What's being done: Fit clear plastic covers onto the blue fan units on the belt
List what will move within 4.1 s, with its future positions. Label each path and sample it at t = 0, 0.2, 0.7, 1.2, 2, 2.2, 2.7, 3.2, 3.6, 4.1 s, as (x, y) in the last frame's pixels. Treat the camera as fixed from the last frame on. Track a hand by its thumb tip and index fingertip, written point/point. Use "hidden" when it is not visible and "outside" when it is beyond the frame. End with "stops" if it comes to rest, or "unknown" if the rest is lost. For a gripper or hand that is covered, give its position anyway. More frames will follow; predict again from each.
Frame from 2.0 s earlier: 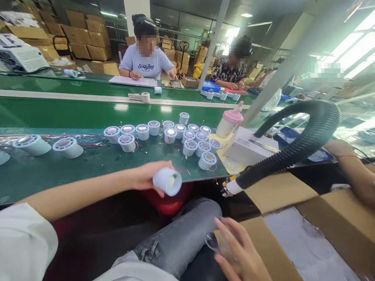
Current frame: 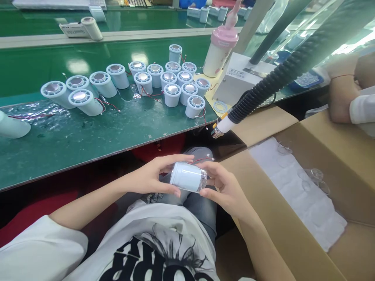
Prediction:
light blue fan unit: (186, 177) (196, 158) (207, 142) (199, 154) (193, 169) (195, 171) (192, 174) (193, 178) (193, 181) (192, 183)
clear plastic cover: (192, 179) (200, 161) (209, 146) (211, 160) (203, 170) (199, 173) (198, 176) (198, 179) (197, 182) (197, 185)
left hand: (180, 195)/(194, 158) (195, 166)/(199, 142) (213, 139)/(214, 131) (196, 165)/(204, 146) (187, 182)/(204, 166) (187, 191)/(206, 153) (183, 193)/(203, 155) (183, 197)/(205, 163) (182, 199)/(205, 165) (180, 200)/(204, 167)
right hand: (199, 190)/(197, 168) (205, 171)/(207, 158) (212, 152)/(214, 144) (219, 158)/(212, 151) (212, 178)/(208, 157) (201, 186)/(205, 162) (202, 191)/(208, 168) (208, 188)/(208, 168) (211, 176)/(203, 173) (207, 166)/(196, 190)

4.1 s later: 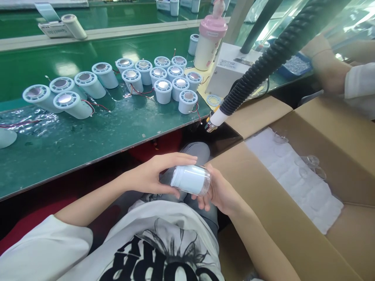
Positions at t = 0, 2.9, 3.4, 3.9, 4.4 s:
light blue fan unit: (189, 180) (160, 45) stops
clear plastic cover: (194, 181) (160, 48) stops
light blue fan unit: (71, 104) (145, 162) (168, 171) (177, 170) (179, 171)
clear plastic cover: hidden (198, 172) (198, 169) (195, 168) (189, 174)
left hand: (177, 198)/(198, 163) (140, 139)/(158, 153) (170, 135)/(179, 169) (183, 170)/(186, 163) (180, 189)/(189, 161)
right hand: (203, 161)/(192, 187) (203, 177)/(194, 161) (194, 176)/(184, 163) (185, 178)/(190, 178) (193, 173)/(194, 180)

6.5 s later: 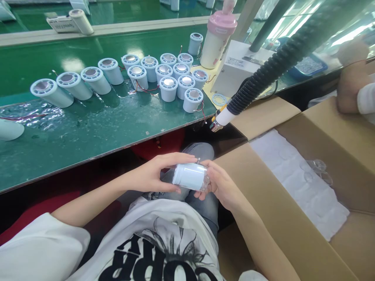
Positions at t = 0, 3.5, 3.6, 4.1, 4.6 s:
light blue fan unit: (189, 176) (172, 36) stops
clear plastic cover: (195, 178) (172, 38) stops
light blue fan unit: (138, 78) (161, 159) (169, 175) (184, 168) (191, 172)
left hand: (179, 195)/(198, 161) (172, 147)/(171, 162) (179, 158)/(178, 168) (193, 175)/(193, 160) (190, 188)/(200, 160)
right hand: (205, 166)/(198, 170) (202, 177)/(193, 162) (195, 176)/(182, 161) (195, 172)/(197, 178) (206, 168)/(208, 175)

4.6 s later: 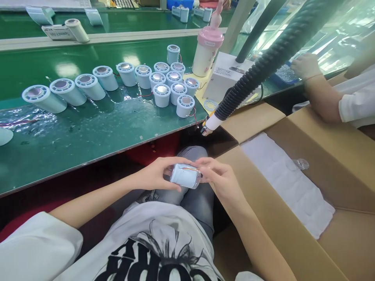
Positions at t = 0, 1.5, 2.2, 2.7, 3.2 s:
light blue fan unit: (184, 176) (207, 141) (191, 180) (190, 187) (190, 188)
clear plastic cover: (190, 177) (209, 145) (196, 182) (195, 188) (195, 190)
left hand: (182, 192)/(193, 164) (199, 139)/(201, 125) (178, 195)/(196, 163) (178, 203)/(198, 168) (177, 203)/(199, 171)
right hand: (197, 171)/(200, 178) (203, 153)/(207, 143) (195, 197)/(199, 172) (202, 193)/(199, 173) (205, 177)/(197, 180)

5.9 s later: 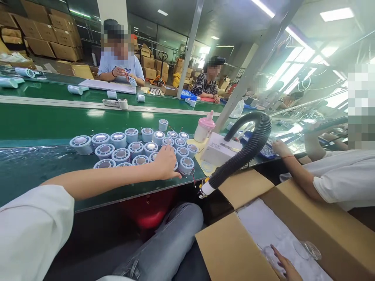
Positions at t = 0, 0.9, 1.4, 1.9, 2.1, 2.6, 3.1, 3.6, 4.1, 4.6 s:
light blue fan unit: (171, 166) (176, 225) (182, 241) (188, 247) (186, 241) (185, 249) (185, 249) (185, 250) (186, 253) (185, 249)
clear plastic cover: hidden (265, 224) (199, 245) (193, 250) (191, 245) (190, 252) (190, 252) (190, 252) (191, 256) (189, 252)
left hand: (182, 176)/(171, 163) (182, 201)/(180, 216) (188, 237)/(186, 236) (180, 269)/(193, 230) (182, 257)/(189, 223) (175, 278)/(193, 227) (172, 279)/(193, 229) (170, 278)/(192, 230) outside/(193, 235) (177, 271)/(191, 230)

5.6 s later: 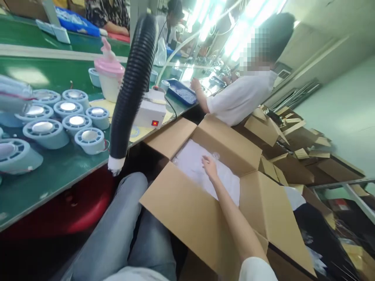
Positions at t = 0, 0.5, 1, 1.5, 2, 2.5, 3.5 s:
light blue fan unit: (47, 133) (47, 133) (47, 133) (80, 160) (102, 238) (114, 220) (121, 229)
clear plastic cover: (214, 157) (211, 160) (206, 163) (159, 185) (119, 213) (116, 229) (108, 247)

